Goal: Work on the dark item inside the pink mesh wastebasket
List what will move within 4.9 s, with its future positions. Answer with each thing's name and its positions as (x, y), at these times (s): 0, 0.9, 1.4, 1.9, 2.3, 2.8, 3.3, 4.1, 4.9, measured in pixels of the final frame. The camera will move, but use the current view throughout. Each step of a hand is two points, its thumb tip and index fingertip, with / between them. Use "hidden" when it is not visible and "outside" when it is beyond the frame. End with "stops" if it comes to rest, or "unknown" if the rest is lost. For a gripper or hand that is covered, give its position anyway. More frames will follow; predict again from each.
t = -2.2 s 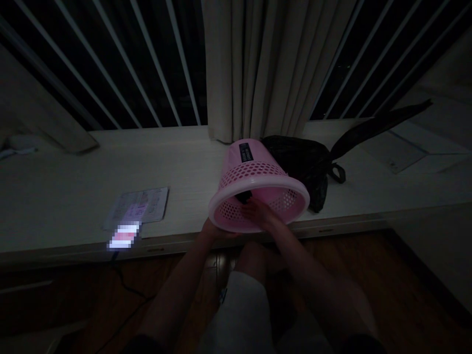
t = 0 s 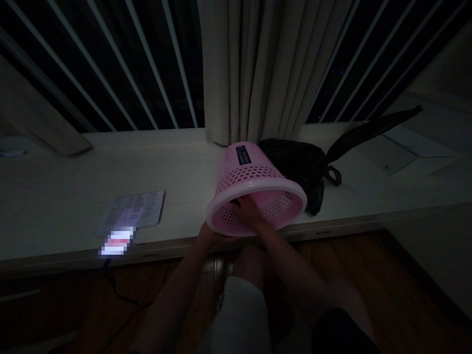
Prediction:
small dark cloth: (235, 202) (246, 198) (246, 198) (247, 198) (246, 199) (246, 198) (247, 198) (250, 195) (238, 201)
right hand: (234, 204)/(230, 196) (251, 198)/(246, 189) (247, 194)/(247, 190) (250, 194)/(250, 189) (250, 193)/(249, 190) (251, 197)/(248, 193) (249, 202)/(246, 191) (254, 188)/(253, 179) (238, 202)/(234, 200)

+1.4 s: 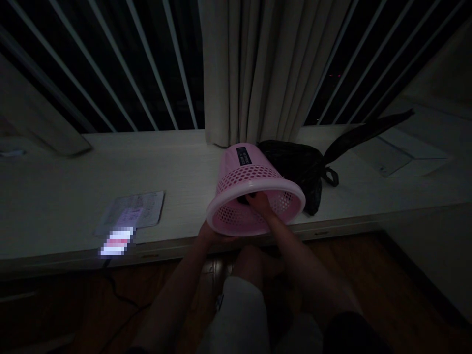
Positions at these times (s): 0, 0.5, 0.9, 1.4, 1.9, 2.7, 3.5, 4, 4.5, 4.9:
small dark cloth: (245, 199) (246, 199) (245, 200) (245, 199) (246, 199) (249, 196) (237, 201) (243, 199) (249, 196) (254, 195)
right hand: (246, 195)/(246, 191) (249, 194)/(249, 190) (249, 194)/(248, 190) (250, 198)/(247, 193) (248, 202)/(245, 192) (253, 188)/(252, 179) (238, 202)/(233, 200) (219, 200)/(215, 198) unknown

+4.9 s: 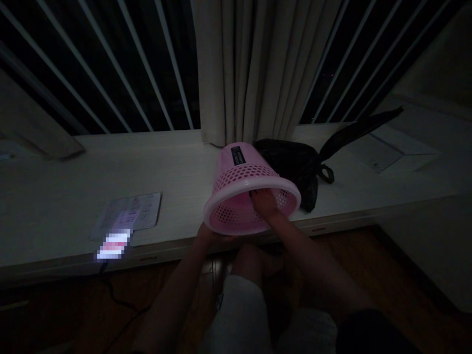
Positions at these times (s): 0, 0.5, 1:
pink mesh wastebasket: (249, 188) (259, 187) hidden
small dark cloth: (252, 194) (248, 197) (237, 199)
right hand: (254, 198)/(251, 193) (250, 203)/(246, 194) (237, 207)/(232, 198)

